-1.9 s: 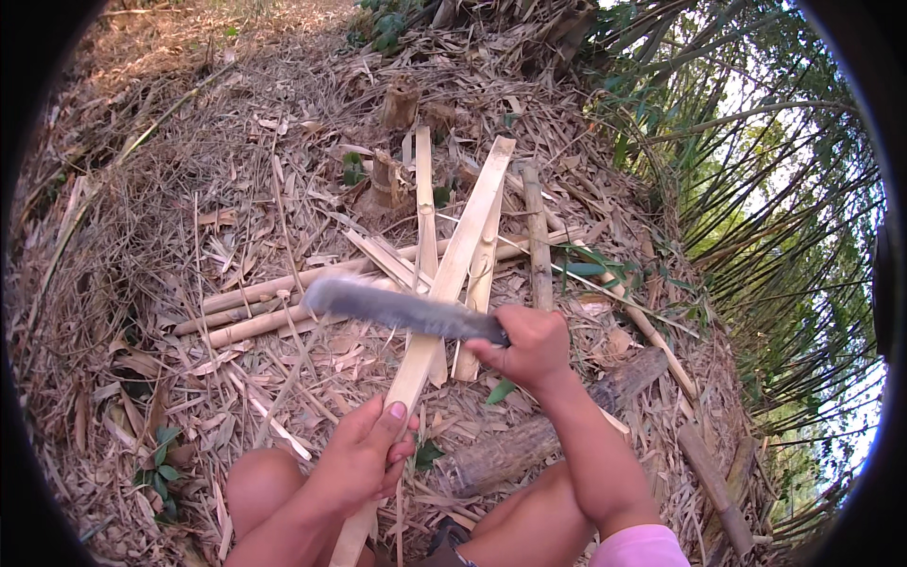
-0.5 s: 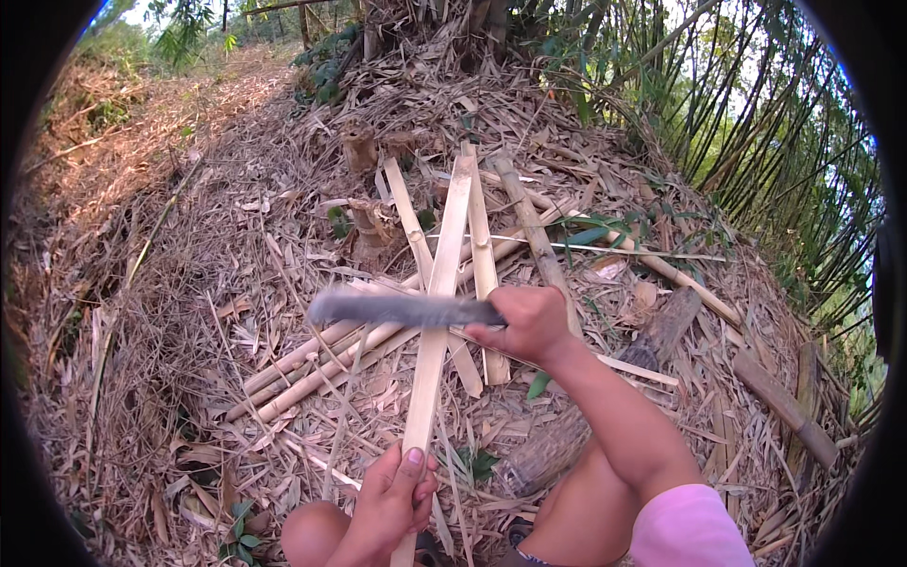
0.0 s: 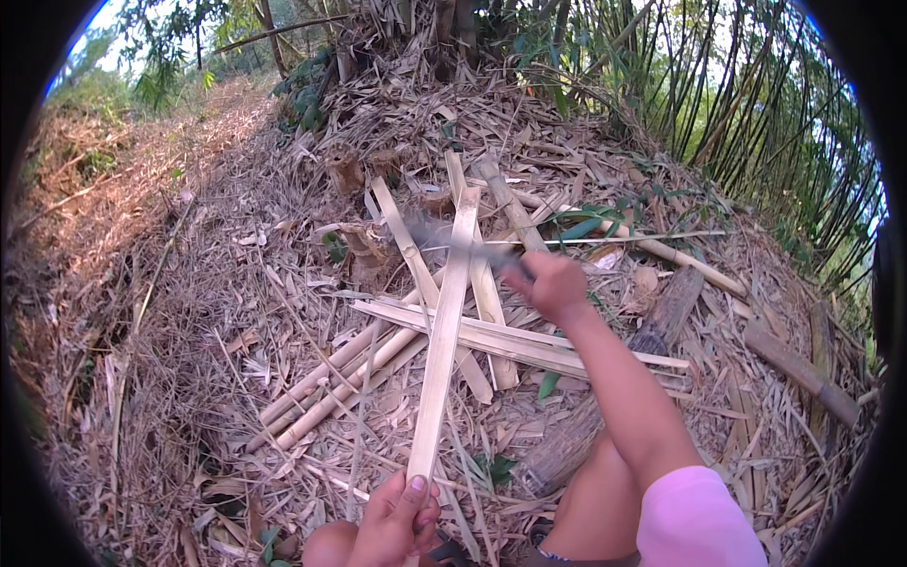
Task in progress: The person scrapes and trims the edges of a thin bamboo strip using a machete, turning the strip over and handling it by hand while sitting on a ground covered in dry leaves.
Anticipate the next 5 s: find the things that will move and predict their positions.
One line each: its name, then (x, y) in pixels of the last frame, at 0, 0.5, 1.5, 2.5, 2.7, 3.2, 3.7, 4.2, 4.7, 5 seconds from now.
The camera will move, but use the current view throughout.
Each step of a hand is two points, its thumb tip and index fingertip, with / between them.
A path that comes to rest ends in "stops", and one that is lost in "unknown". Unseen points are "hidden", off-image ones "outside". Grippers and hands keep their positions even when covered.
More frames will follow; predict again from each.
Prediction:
machete with a reddish handle: (482, 252) (543, 234) (505, 252) (378, 449) (395, 430) (399, 404) (401, 391) (385, 391) (420, 365) (446, 341)
long thin pale bamboo strip: (441, 361) (440, 349) (457, 372) (387, 374) (399, 379) (400, 377) (415, 362) (400, 368) (412, 394) (428, 398)
left hand: (422, 476)/(436, 489) (414, 477)/(427, 490) (433, 442)/(467, 441) (403, 454)/(420, 469) (410, 445)/(431, 463) (415, 448)/(429, 439) (424, 459)/(437, 451) (399, 478)/(418, 478) (412, 501)/(424, 513) (429, 510)/(439, 518)
right hand: (498, 283)/(529, 280) (541, 239)/(549, 269) (470, 269)/(483, 279) (402, 464)/(455, 426) (420, 444)/(469, 404) (429, 403)/(476, 376) (425, 389)/(465, 362) (420, 395)/(447, 359) (448, 358)/(474, 350) (469, 356)/(496, 356)

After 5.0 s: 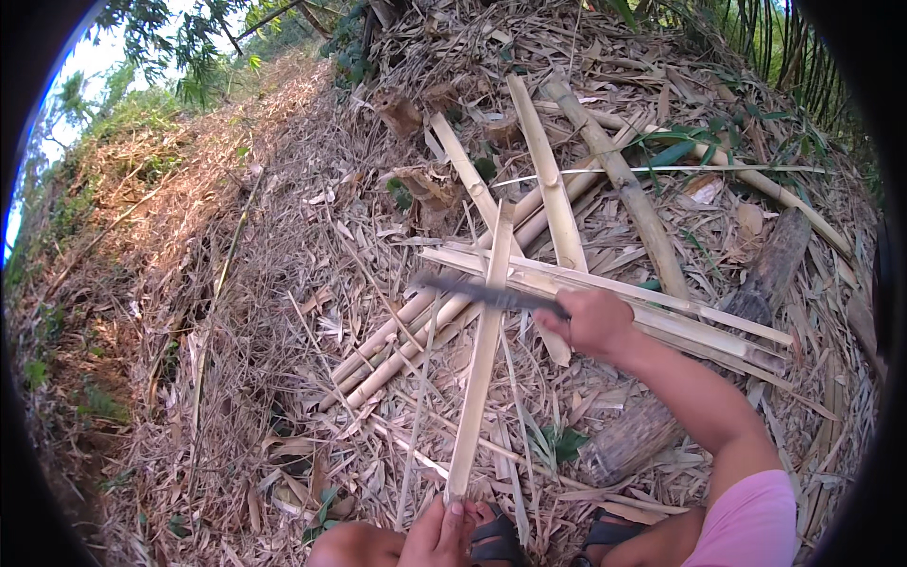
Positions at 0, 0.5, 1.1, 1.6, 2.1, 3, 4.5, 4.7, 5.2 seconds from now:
machete with a reddish handle: (510, 299) (532, 254) (514, 296) (535, 248) (475, 368) (413, 466) (466, 382) (480, 383) (472, 348)
long thin pale bamboo strip: (480, 371) (491, 406) (491, 400) (460, 399) (429, 401) (424, 397) (459, 373) (459, 374) (454, 387)
left hand: (459, 505)/(472, 512) (453, 519)/(467, 531) (464, 517)/(478, 527) (437, 486)/(473, 489) (416, 453)/(444, 446) (421, 467)/(441, 478) (457, 474)/(462, 479) (464, 479)/(466, 485) (449, 488)/(458, 494)
right hand: (537, 319)/(573, 317) (534, 274)/(569, 284) (544, 290)/(575, 285) (525, 263)/(519, 301) (462, 392)/(483, 391) (438, 480)/(475, 437) (488, 401)/(525, 363) (503, 396)/(535, 356) (496, 376)/(540, 351)

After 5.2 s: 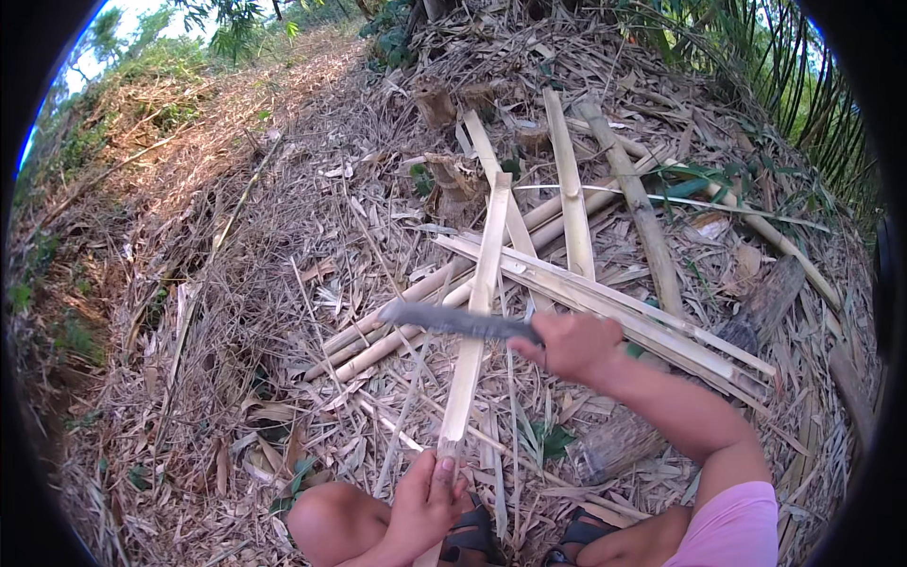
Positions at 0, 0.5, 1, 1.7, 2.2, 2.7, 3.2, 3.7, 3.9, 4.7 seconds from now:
machete with a reddish handle: (489, 327) (492, 335) (503, 285) (606, 260) (578, 275) (571, 210) (418, 324) (383, 323) (396, 351) (413, 430)
long thin pale bamboo strip: (469, 361) (477, 380) (511, 241) (518, 364) (524, 365) (482, 337) (431, 300) (400, 285) (408, 326) (438, 363)
left hand: (450, 461)/(457, 469) (445, 476)/(454, 483) (458, 459)/(462, 455) (462, 494)/(464, 473) (453, 491)/(458, 504) (444, 452)/(457, 443) (400, 401)/(417, 407) (373, 388)/(387, 391) (394, 397)/(415, 393) (433, 436)/(447, 424)
right hand: (509, 357)/(550, 341) (525, 336)/(558, 321) (523, 312)/(547, 312) (615, 286)/(634, 290) (603, 281)/(624, 288) (587, 234)/(590, 265) (436, 358)/(482, 328) (391, 353)/(437, 321) (412, 371)/(462, 342) (446, 450)/(487, 416)

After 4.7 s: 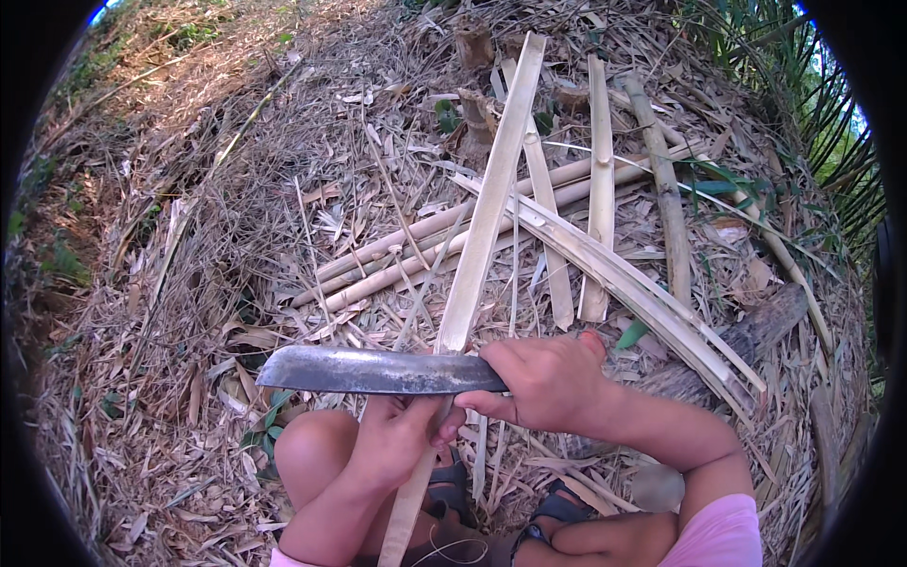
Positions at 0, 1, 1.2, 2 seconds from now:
machete with a reddish handle: (422, 374) (463, 341) (496, 269) (464, 346)
long thin pale bamboo strip: (462, 301) (470, 308) (466, 326) (486, 313)
left hand: (445, 384)/(461, 372) (454, 365)/(467, 391) (457, 380)/(475, 389) (466, 372)/(482, 390)
right hand: (459, 401)/(505, 369) (487, 361)/(531, 328) (542, 284)/(577, 282) (495, 364)/(536, 330)

